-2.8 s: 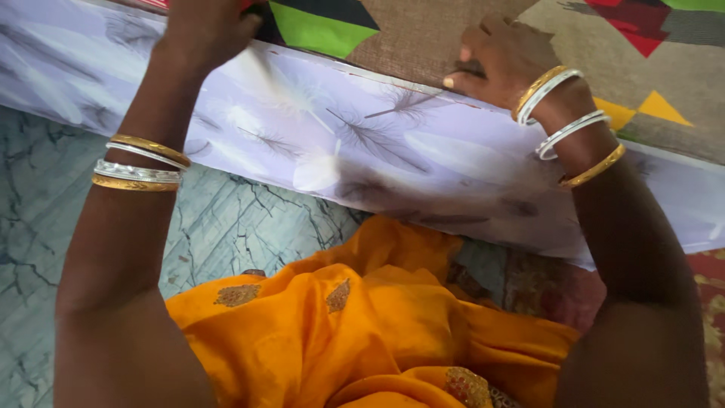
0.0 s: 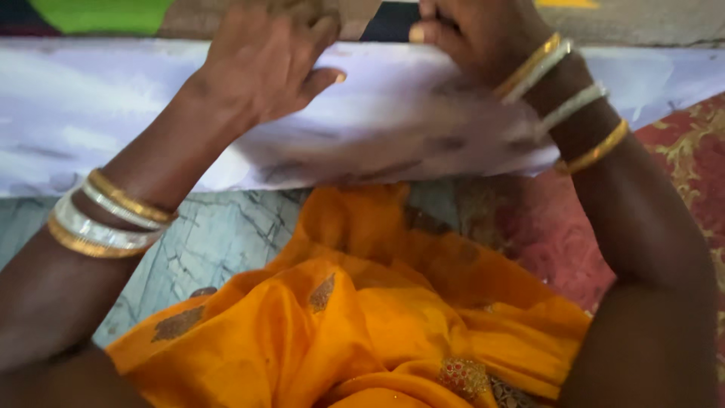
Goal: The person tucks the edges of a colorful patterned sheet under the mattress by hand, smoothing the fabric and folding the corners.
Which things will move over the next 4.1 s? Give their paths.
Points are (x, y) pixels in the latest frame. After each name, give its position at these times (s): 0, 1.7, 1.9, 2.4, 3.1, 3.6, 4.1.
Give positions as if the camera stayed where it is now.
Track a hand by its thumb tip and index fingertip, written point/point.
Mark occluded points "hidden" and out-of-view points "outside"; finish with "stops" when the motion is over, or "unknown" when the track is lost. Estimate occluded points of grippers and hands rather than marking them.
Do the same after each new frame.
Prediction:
colorful geometric-patterned bed sheet: (368, 17) outside outside (354, 6) (362, 2) outside (353, 27)
left hand: (340, 78)/(319, 37) (441, 92)/(427, 79) (442, 91)/(429, 78) (443, 100)/(426, 89) (447, 93)/(436, 92) (453, 94)/(435, 89) (415, 127)/(432, 106)

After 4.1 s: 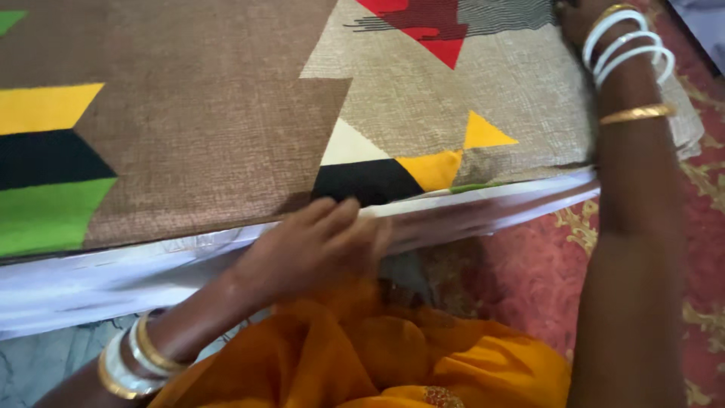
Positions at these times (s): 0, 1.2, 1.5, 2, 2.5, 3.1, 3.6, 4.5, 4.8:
colorful geometric-patterned bed sheet: (289, 102) (282, 114) (291, 122) (312, 129) (317, 116) (225, 86) (122, 96) (163, 98) (169, 94)
left hand: (349, 253)/(362, 232) (369, 239)/(343, 229) (405, 272)/(393, 250) (413, 280)/(412, 257) (387, 262)/(381, 251) (330, 292)/(328, 278) (324, 241)/(321, 223) (335, 245)/(328, 179) (333, 254)/(327, 191)
right hand: (563, 15)/(575, 6) (603, 26)/(616, 17) (600, 32)/(615, 25) (595, 33)/(615, 24) (575, 33)/(597, 27) (520, 35)/(552, 20) (415, 145)/(438, 107) (392, 217)/(395, 180) (405, 220)/(403, 188)

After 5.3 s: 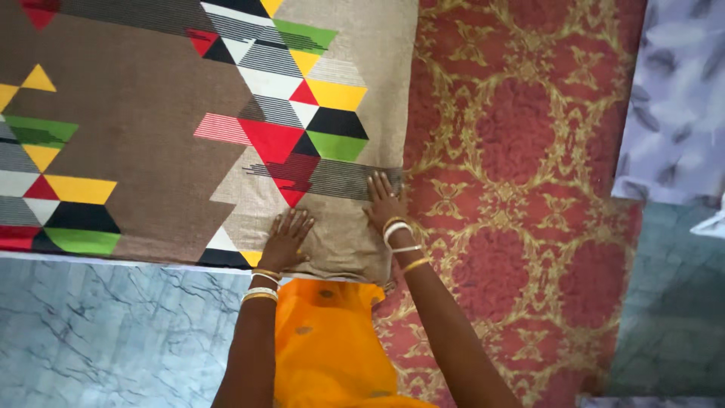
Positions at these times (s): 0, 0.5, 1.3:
colorful geometric-patterned bed sheet: (193, 130) (222, 112) (270, 146)
left hand: (313, 258)/(317, 212) (342, 231)/(338, 195) (392, 258)/(385, 208)
right hand: (362, 207)/(368, 174) (376, 213)/(374, 192) (420, 217)/(409, 199)

